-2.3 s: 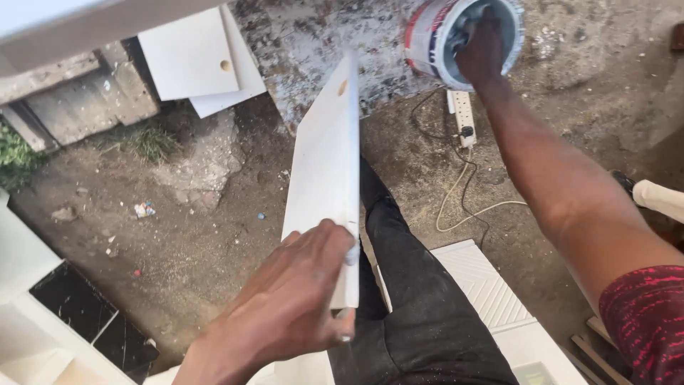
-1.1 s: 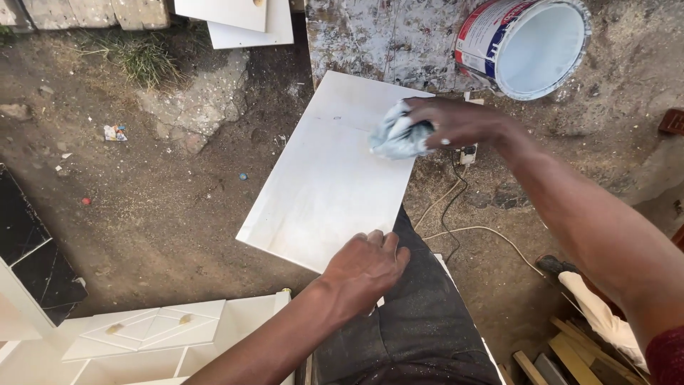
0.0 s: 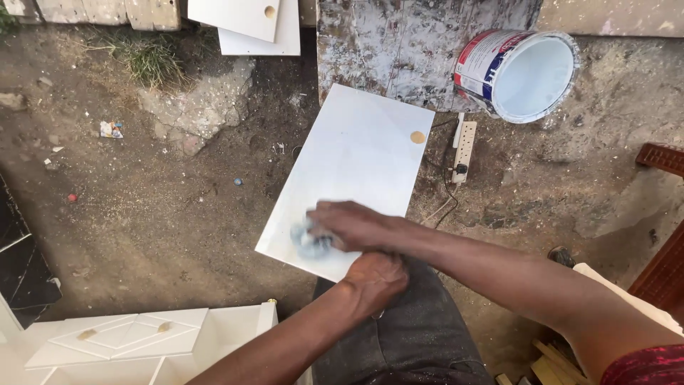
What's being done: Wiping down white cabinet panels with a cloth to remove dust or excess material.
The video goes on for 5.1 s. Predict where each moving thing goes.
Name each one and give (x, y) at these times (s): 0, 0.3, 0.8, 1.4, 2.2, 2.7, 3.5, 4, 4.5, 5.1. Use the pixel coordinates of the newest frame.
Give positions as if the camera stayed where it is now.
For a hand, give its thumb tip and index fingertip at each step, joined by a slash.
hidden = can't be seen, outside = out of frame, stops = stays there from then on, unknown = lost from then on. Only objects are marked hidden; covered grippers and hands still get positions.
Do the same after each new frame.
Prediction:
white cabinet door panel: (348, 180) (354, 182) (357, 180) (364, 177) (370, 178) (383, 161) (394, 127) (400, 106) (420, 85) (393, 59)
pale blue wadded cloth: (310, 237) (344, 107) (318, 179) (393, 196) (412, 128) (582, 88) (531, 72) (531, 70) (548, 70) (551, 91)
left hand: (390, 279)/(388, 265) (385, 273)/(411, 259) (384, 279)/(406, 267) (392, 275)/(415, 259) (410, 295)/(425, 253) (401, 282)/(424, 246) (400, 195)/(346, 160) (358, 169)/(343, 165) (345, 144)/(324, 132) (333, 144)/(304, 150)
right hand: (335, 219)/(313, 217) (362, 107)/(345, 105) (313, 168)/(319, 171) (419, 202)/(401, 206) (426, 131)/(417, 120) (565, 107)/(573, 91) (527, 85)/(534, 73) (521, 82)/(546, 59) (533, 95)/(538, 83) (577, 75)/(557, 58)

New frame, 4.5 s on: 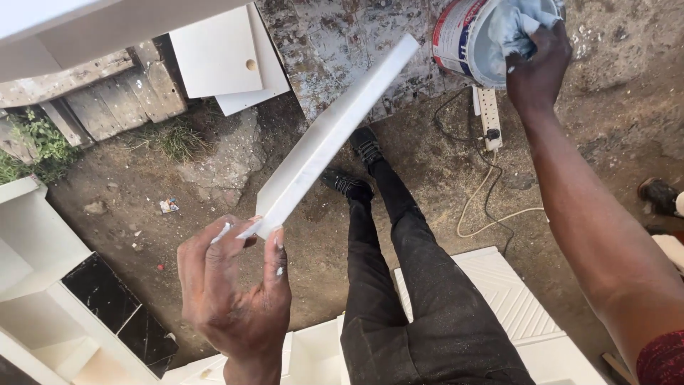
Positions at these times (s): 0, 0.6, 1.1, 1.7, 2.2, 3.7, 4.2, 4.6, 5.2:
white cabinet door panel: (329, 144) (304, 124) (300, 118) (291, 127) (294, 169) (264, 170) (289, 162) (326, 170) (308, 212)
pale blue wadded cloth: (522, 24) (519, 55) (340, 216) (309, 210) (272, 77) (327, 111) (327, 43) (337, 149) (356, 140)
left hand: (273, 226)/(252, 222) (265, 228)/(247, 238) (274, 236)/(247, 212) (257, 245)/(245, 231) (257, 263)/(251, 262) (207, 286)/(205, 271) (267, 273)/(249, 256) (327, 254)/(311, 232) (336, 270)/(310, 271)
right hand: (514, 55)/(515, 41) (538, 31)/(515, 17) (347, 241)/(341, 199) (328, 228)/(305, 204) (290, 100)/(274, 68) (328, 102)/(327, 93) (359, 71)/(321, 42) (346, 174)/(331, 150) (393, 169)/(366, 151)

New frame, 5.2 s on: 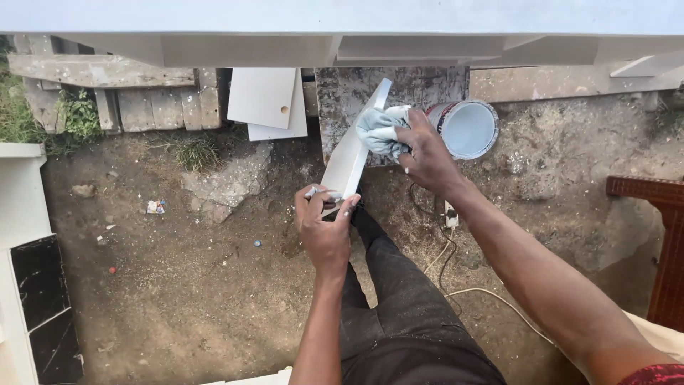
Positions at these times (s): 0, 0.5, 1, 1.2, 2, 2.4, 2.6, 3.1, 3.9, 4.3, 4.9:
white cabinet door panel: (351, 155) (348, 159) (353, 137) (348, 137) (348, 148) (340, 158) (342, 157) (337, 161) (335, 154) (343, 163) (343, 153)
pale blue wadded cloth: (382, 132) (387, 136) (377, 171) (395, 189) (377, 186) (356, 207) (356, 201) (369, 180) (390, 215) (359, 204) (381, 204)
left hand: (357, 195)/(338, 198) (355, 199)/(345, 194) (353, 189)/(343, 186) (351, 189)/(340, 186) (344, 209)/(348, 192) (326, 213)/(327, 202) (327, 209)/(325, 206) (316, 209)/(318, 202) (325, 187)/(324, 180) (332, 189)/(331, 184) (318, 176)/(313, 175)
right hand: (398, 153)/(385, 140) (400, 158)/(389, 137) (386, 193)/(373, 180) (400, 205)/(391, 190) (388, 201)/(375, 181) (375, 222)/(360, 199) (364, 207)/(360, 188) (391, 185)/(380, 166) (397, 215)/(404, 206) (362, 202)/(371, 186) (377, 211)/(390, 205)

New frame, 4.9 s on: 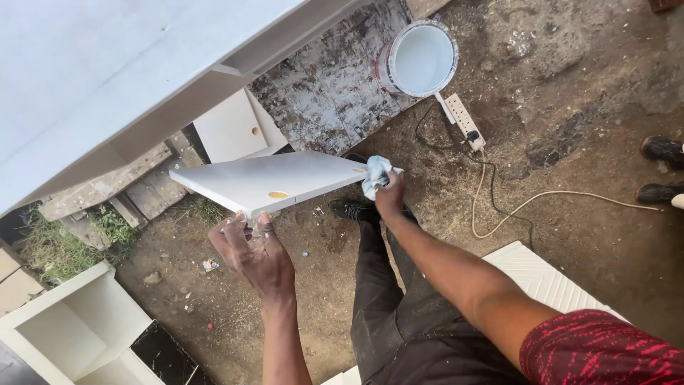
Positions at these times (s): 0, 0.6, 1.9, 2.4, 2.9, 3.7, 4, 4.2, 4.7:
white cabinet door panel: (269, 180) (255, 187) (257, 192) (266, 196) (269, 194) (395, 228) (519, 189) (590, 161) outside
pale blue wadded cloth: (376, 176) (334, 188) (410, 120) (445, 126) (501, 216) (546, 256) (596, 243) (608, 252) (594, 275)
left hand: (257, 216)/(250, 219) (259, 231)/(258, 228) (239, 242)/(207, 246) (256, 241)/(223, 239) (248, 226)/(230, 216) (348, 244)/(365, 227) (458, 209)/(473, 189) (529, 172)/(551, 145) (653, 47)/outside
right hand: (375, 185)/(386, 171) (329, 188)/(332, 174) (423, 106)/(413, 98) (457, 117)/(466, 107) (512, 216)/(520, 205) (558, 253)/(558, 252) (612, 244)/(611, 240) (626, 254)/(624, 251) (610, 278)/(598, 277)

